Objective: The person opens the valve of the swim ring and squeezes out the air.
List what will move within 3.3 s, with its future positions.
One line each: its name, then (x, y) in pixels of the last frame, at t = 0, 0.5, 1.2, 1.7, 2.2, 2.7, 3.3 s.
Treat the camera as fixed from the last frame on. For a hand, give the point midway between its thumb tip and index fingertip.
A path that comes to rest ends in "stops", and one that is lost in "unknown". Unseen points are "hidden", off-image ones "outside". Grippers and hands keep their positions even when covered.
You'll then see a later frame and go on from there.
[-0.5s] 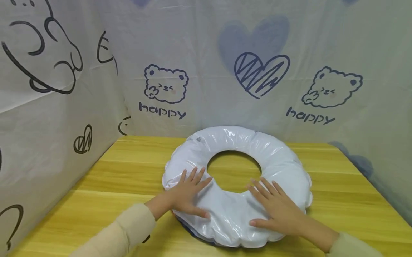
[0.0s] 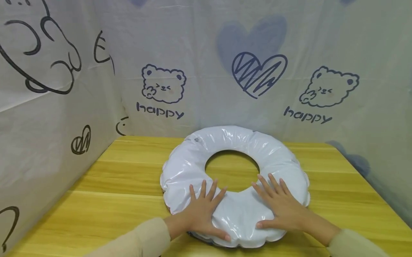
right hand: (250, 198) (245, 200) (245, 200) (244, 203) stops

